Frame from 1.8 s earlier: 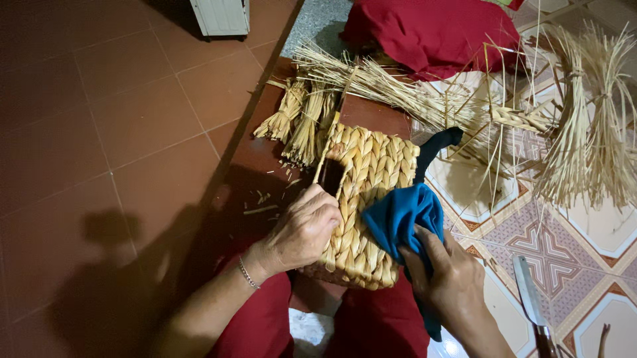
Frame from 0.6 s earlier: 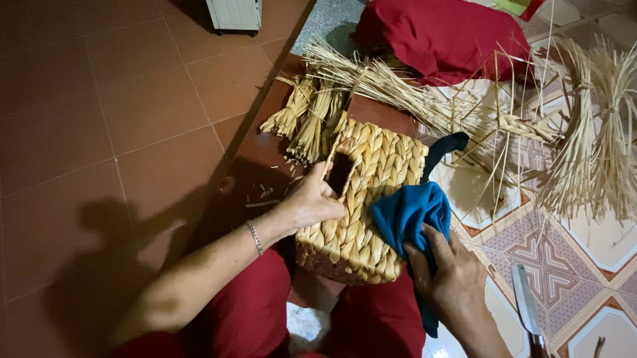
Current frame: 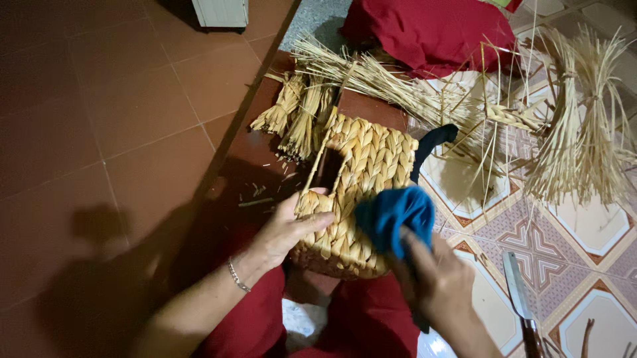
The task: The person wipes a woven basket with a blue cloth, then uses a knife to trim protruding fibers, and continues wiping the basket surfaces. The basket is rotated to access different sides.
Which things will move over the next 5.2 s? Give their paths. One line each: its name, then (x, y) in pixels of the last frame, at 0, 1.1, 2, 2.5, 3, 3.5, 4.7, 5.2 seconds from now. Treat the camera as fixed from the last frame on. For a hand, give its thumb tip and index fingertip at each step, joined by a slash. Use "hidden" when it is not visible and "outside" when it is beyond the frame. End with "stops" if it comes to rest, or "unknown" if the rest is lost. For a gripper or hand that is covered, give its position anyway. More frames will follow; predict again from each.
woven straw basket: (360, 194) (301, 190) (299, 205) (303, 213) (297, 208) (305, 219) stops
blue cloth: (398, 221) (357, 246) (390, 202) (290, 206) (384, 202) (263, 226) (389, 184) (254, 229)
left hand: (328, 222)/(326, 196) (237, 186)/(250, 174) (206, 210)/(215, 212) (212, 207)/(234, 212) (217, 206)/(232, 208) (215, 215)/(229, 213) (222, 215)/(231, 218) (223, 214)/(235, 213)
right hand: (394, 258)/(403, 232) (353, 253)/(356, 253) (384, 203)/(397, 195) (283, 233)/(288, 213) (377, 208)/(386, 198) (266, 260)/(268, 234) (379, 189)/(387, 181) (277, 271)/(267, 236)

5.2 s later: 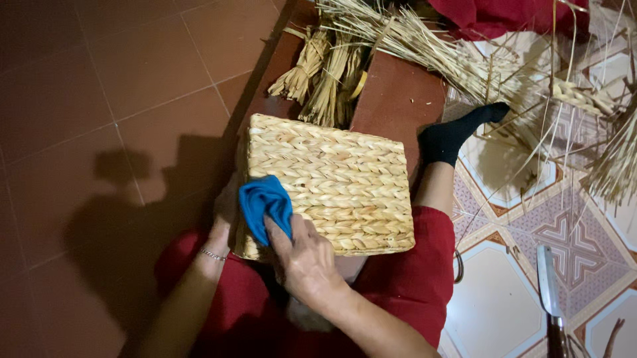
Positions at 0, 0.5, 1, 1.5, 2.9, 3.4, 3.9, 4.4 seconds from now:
blue cloth: (266, 207) (427, 205) (278, 224) (414, 223) (279, 150) (425, 190) (306, 217) (427, 215)
left hand: (236, 181)/(248, 179) (236, 182)/(246, 185) (250, 187)/(249, 181) (236, 181)/(246, 181) (238, 177)/(254, 180) (237, 177)/(251, 175) (237, 182)/(250, 177) (234, 175)/(250, 176)
right hand: (289, 253)/(280, 216) (416, 214)/(428, 207) (287, 267)/(283, 236) (398, 239)/(409, 224) (289, 176)/(287, 150) (413, 195)/(423, 190) (317, 251)/(318, 226) (422, 222)/(434, 214)

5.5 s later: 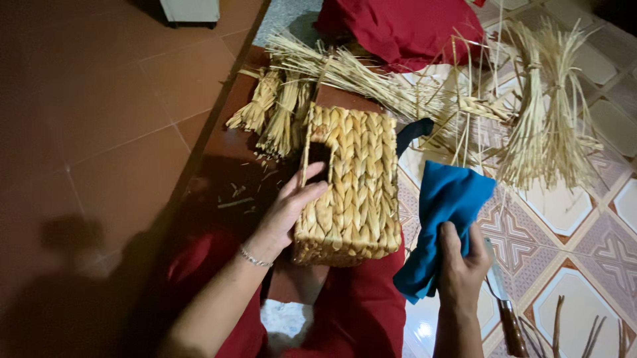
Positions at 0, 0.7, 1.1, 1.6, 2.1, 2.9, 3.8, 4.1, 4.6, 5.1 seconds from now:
woven straw basket: (349, 185) (351, 187) (350, 185) (346, 187) (349, 185) (341, 187) (341, 184) (348, 178) (347, 180) (376, 182)
blue cloth: (445, 216) (374, 106) (380, 226) (372, 97) (377, 232) (372, 178) (371, 133) (392, 237) (307, 237) (371, 253)
left hand: (320, 187)/(323, 167) (329, 215)/(341, 190) (319, 196)/(338, 187) (314, 198)/(334, 184) (315, 200)/(331, 186) (311, 194)/(329, 189) (303, 183)/(332, 186) (302, 185)/(330, 184) (307, 202)/(315, 224) (326, 213)/(341, 217)
right hand: (446, 225)/(446, 214) (379, 130)/(384, 112) (401, 263)/(390, 242) (386, 127)/(380, 106) (399, 272)/(386, 253) (384, 215)/(378, 196) (378, 167)/(374, 151) (402, 272)/(397, 252) (331, 292)/(312, 256) (386, 287)/(384, 269)

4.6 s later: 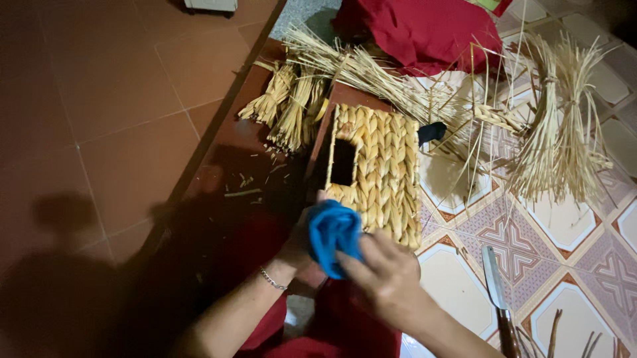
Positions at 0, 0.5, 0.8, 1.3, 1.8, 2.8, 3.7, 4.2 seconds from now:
woven straw basket: (370, 183) (398, 186) (370, 184) (369, 187) (367, 186) (369, 190) stops
blue cloth: (334, 237) (396, 256) (426, 261) (402, 132) (406, 188) (425, 192) (437, 210) (434, 228)
left hand: (330, 202)/(334, 224) (347, 214)/(359, 218) (345, 218)/(350, 224) (338, 223)/(342, 219) (336, 213)/(344, 226) (337, 215)/(345, 230) (323, 220)/(339, 232) (346, 134)/(342, 152)
right hand: (356, 292)/(341, 255) (408, 290)/(409, 272) (437, 298)/(444, 269) (410, 153)/(417, 140) (413, 225)/(412, 206) (433, 220)/(422, 204) (430, 238)/(434, 227) (427, 234)/(424, 227)

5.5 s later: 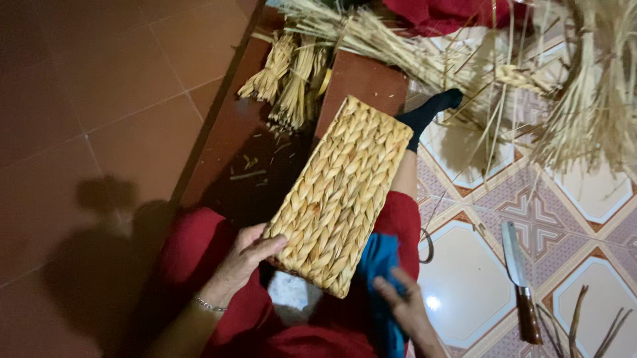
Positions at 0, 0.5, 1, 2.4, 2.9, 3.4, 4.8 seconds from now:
woven straw basket: (338, 196) (334, 195) (322, 198) (335, 199) (325, 198) (335, 200) (326, 203)
blue cloth: (380, 272) (348, 253) (374, 134) (338, 273) (385, 99) (342, 292) (375, 146)
left hand: (283, 240)/(294, 231) (290, 229)/(303, 223) (291, 221)/(300, 215) (294, 197)/(307, 194) (288, 192)/(311, 189) (295, 199)/(312, 197) (298, 216)/(313, 203)
right hand: (378, 279)/(388, 268) (349, 278)/(355, 257) (371, 160)/(382, 142) (356, 302)/(352, 279) (385, 120)/(390, 106) (357, 323)/(351, 306) (381, 169)/(385, 152)

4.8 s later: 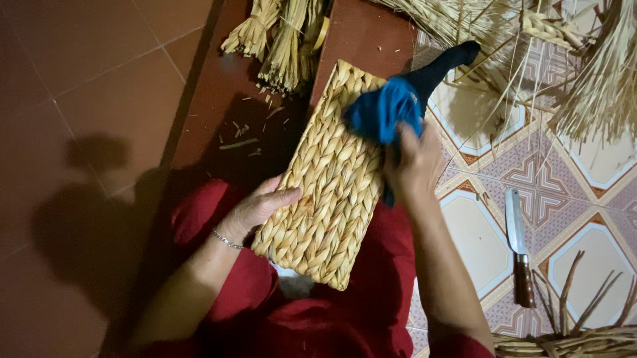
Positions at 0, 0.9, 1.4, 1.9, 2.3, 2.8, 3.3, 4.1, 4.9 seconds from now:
blue cloth: (387, 113) (402, 90) (401, 89) (402, 87) (402, 87) (403, 88) (383, 111) (356, 61) (346, 59)
left hand: (297, 190)/(313, 176) (308, 191)/(302, 152) (309, 189)/(305, 155) (309, 189)/(309, 156) (306, 176)/(318, 181) (314, 184)/(309, 172) (301, 161)/(317, 165) (290, 147)/(317, 149) (292, 149)/(319, 153)
right hand: (391, 141)/(398, 120) (395, 114)/(406, 101) (395, 116)/(406, 101) (396, 115)/(408, 101) (394, 114)/(409, 101) (396, 114)/(409, 99) (378, 143)/(383, 122) (366, 111)/(367, 75) (359, 86)/(360, 67)

